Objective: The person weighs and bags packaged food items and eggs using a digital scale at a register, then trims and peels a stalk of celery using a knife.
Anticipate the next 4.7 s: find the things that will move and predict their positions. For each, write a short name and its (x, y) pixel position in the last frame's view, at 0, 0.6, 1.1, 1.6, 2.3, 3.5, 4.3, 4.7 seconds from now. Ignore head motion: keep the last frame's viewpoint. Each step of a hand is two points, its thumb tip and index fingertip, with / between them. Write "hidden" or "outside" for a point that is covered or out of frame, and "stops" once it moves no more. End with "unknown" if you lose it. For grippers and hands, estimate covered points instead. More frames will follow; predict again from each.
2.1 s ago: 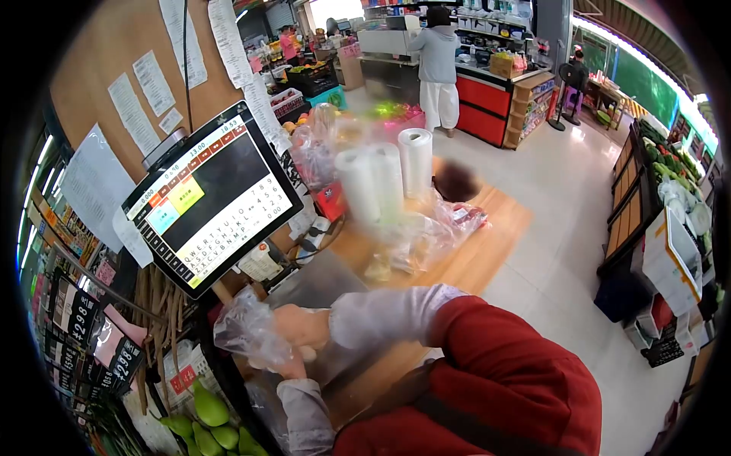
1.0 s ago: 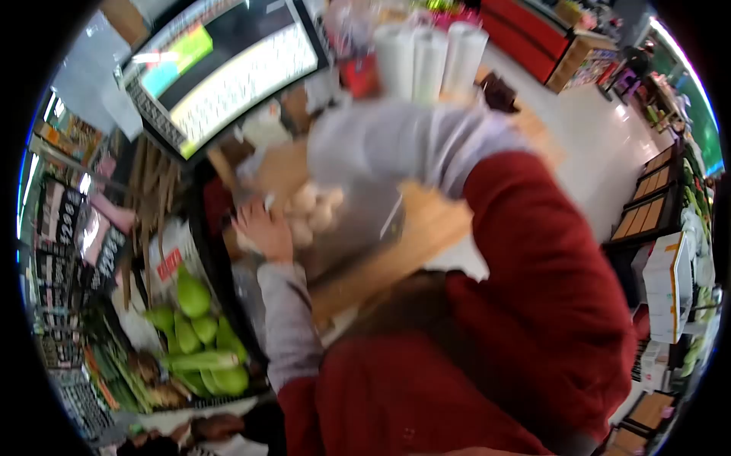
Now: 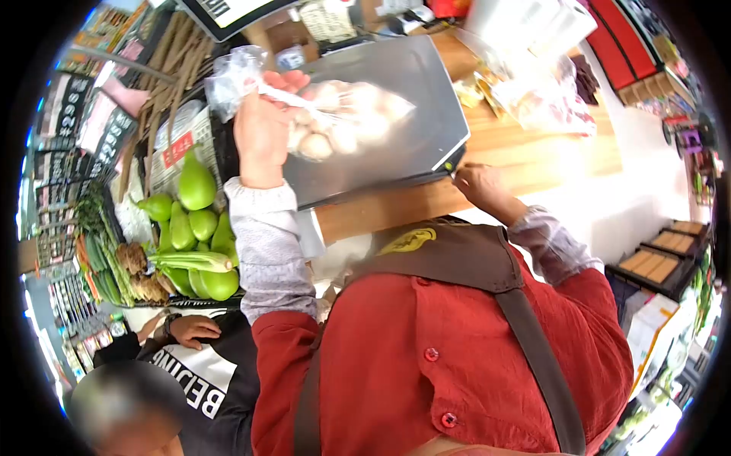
clear plastic bag of eggs: (340, 117) (329, 120) (333, 120) (322, 137) (329, 132) (367, 110) stops
small white price label: (455, 173) (278, 98) (277, 99) (267, 107) (280, 103) (305, 91) hidden hidden
left hand: (250, 83)/(279, 78) (240, 89)/(264, 75) (237, 93)/(258, 86) (234, 98)/(251, 95) (233, 93)/(264, 75) (504, 194)/(503, 196) (518, 173)/(511, 175) (509, 161)/(501, 163)
right hand: (454, 179)/(462, 180) (298, 100)/(282, 97) (297, 109)/(280, 90) (305, 114)/(300, 100) (304, 119)/(304, 110) (543, 94)/(548, 77) (565, 87)/(564, 66) (535, 87)/(538, 63)

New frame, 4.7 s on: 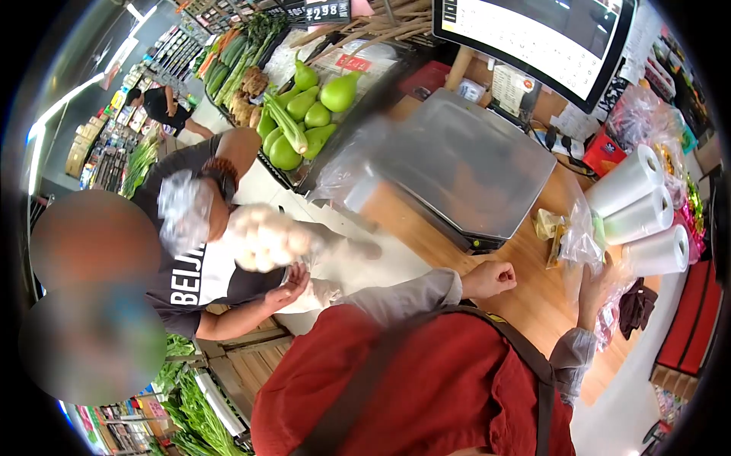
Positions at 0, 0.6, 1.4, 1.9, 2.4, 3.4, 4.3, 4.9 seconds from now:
celery stalk: (287, 124) (287, 124) (276, 112) (209, 122) (235, 196) (224, 170) (368, 234) (384, 246)
curved knife with wooden handle: hidden hidden hidden hidden hidden (252, 95) (396, 251) (399, 255)
left hand: (514, 285)/(509, 281) (326, 139)/(324, 141) (290, 147)/(299, 128) (221, 111)/(203, 102) (221, 160)/(227, 158) (214, 147)/(234, 146) (366, 242)/(367, 230) (384, 254)/(381, 237)
right hand: (590, 266)/(609, 251) (588, 270)/(622, 245) (502, 152)/(515, 129) (462, 171)/(460, 162) (283, 127)/(284, 126) (249, 91)/(251, 92) (388, 260)/(398, 256) (394, 263)/(402, 261)

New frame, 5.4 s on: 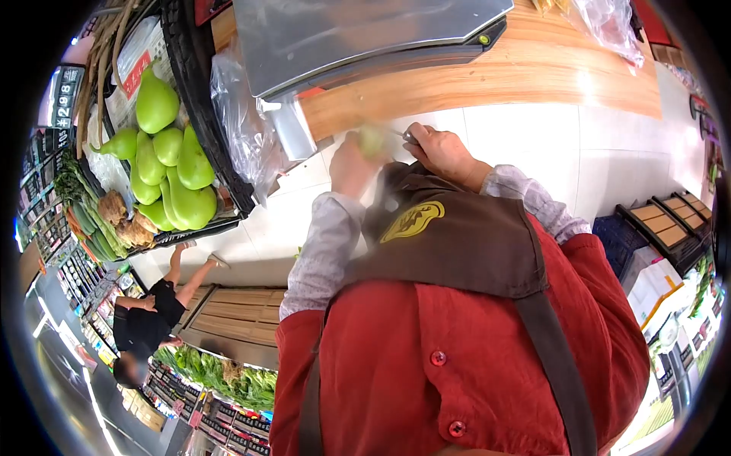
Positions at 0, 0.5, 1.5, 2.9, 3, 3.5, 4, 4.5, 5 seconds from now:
celery stalk: (371, 142) (370, 141) (370, 141) (369, 140) (368, 139) (353, 171) (345, 185) stops
left hand: (389, 152)/(360, 136) (389, 149)/(362, 136) (386, 149)/(359, 139) (385, 148)/(362, 138) (387, 147)/(367, 135) (373, 148)/(376, 141) (364, 143)/(375, 143) (347, 131)/(369, 143) (342, 129)/(367, 144)
right hand: (408, 149)/(414, 137) (407, 143)/(418, 135) (409, 144)/(421, 134) (403, 140)/(412, 129) (404, 140)/(412, 129) (403, 142)/(414, 129) (397, 140)/(405, 127) stops

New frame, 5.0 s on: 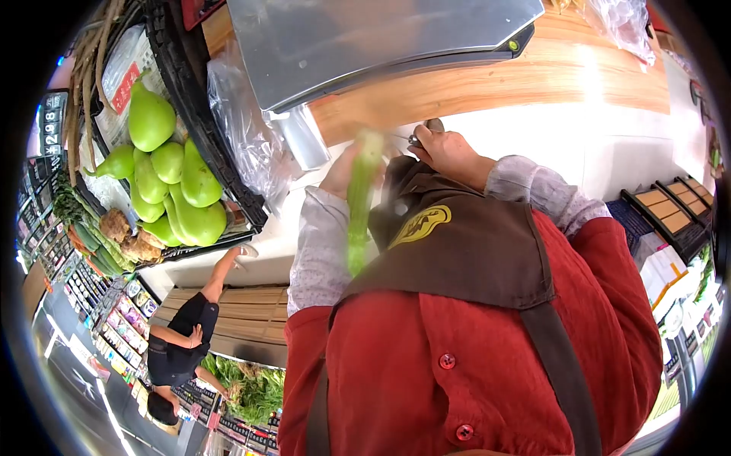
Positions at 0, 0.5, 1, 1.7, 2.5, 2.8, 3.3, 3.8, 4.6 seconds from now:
celery stalk: (361, 196) (362, 197) (365, 200) (371, 208) (373, 202) (372, 203) (369, 185) (353, 238) (344, 277)
curved knife with wooden handle: (409, 140) (405, 130) (416, 138) (404, 154) (406, 143) (425, 125) (432, 125) (466, 113) (473, 86)
left hand: (358, 136)/(384, 149) (354, 142)/(379, 149) (355, 156)/(382, 149) (356, 153)/(392, 158) (349, 143)/(394, 156) (355, 143)/(391, 149) (381, 171)/(382, 145) (355, 205)/(350, 197) (340, 251)/(336, 249)
right hand: (410, 147)/(420, 137) (408, 144)/(415, 136) (422, 151)/(422, 141) (420, 164)/(426, 147) (417, 152)/(424, 139) (424, 141)/(430, 131) (437, 140)/(439, 135) (481, 122)/(479, 107) (490, 98)/(484, 82)

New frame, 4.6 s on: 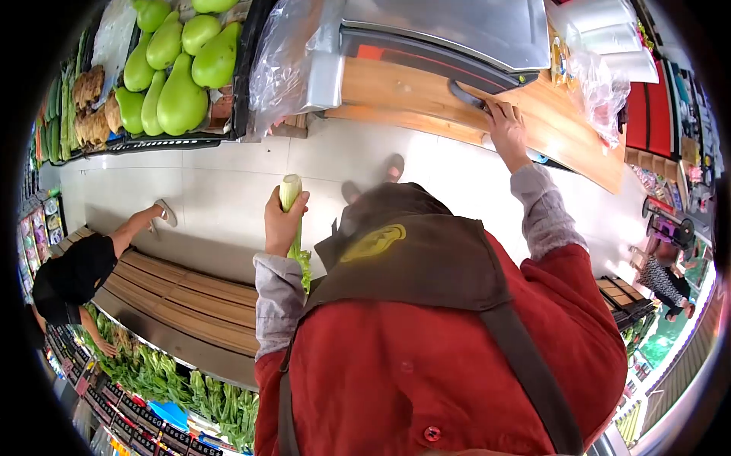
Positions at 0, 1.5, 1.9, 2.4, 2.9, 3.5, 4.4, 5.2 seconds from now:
celery stalk: (295, 226) (263, 276) (329, 276) (383, 276) (373, 291) (451, 435) (464, 403) (428, 407)
curved knife with wooden handle: (477, 103) (419, 80) (391, 112) (478, 100) (464, 148) (426, 359) (430, 408) (412, 417)
left hand: (305, 192)/(298, 193) (256, 259)/(247, 248) (310, 260)/(297, 250) (347, 288)/(325, 273) (324, 379)/(324, 352) (467, 430)/(445, 435) (460, 407)/(458, 400) (432, 409)/(431, 405)
right hand: (486, 116)/(487, 102) (403, 86)/(403, 81) (406, 89)/(404, 82) (486, 109)/(484, 101) (467, 150)/(464, 154) (400, 370)/(408, 371) (436, 409)/(438, 404) (418, 419)/(418, 415)

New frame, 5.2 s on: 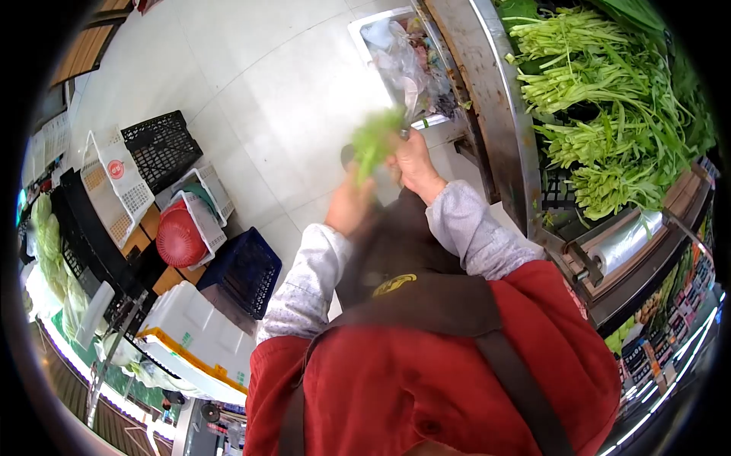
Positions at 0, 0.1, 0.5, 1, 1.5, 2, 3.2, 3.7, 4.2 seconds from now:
celery stalk: (368, 160) (364, 161) (367, 161) (384, 152) (395, 138) (341, 152) (339, 148) (336, 145) (333, 149)
curved knife with wooden handle: (405, 123) (406, 117) (411, 132) (419, 156) (418, 142) (409, 127) hidden hidden hidden
left hand: (367, 178)/(363, 168) (364, 181)/(358, 166) (365, 159)/(368, 157) (380, 154)/(367, 152) (398, 142)/(386, 138) (394, 127)/(387, 123) stops
right hand: (384, 129)/(382, 129) (380, 133)/(377, 135) (389, 145)/(392, 142) (418, 171)/(422, 164) (411, 155)/(417, 154) (404, 135)/(409, 136) (402, 131)/(408, 133) (401, 133)/(406, 137) (401, 140)/(406, 140)

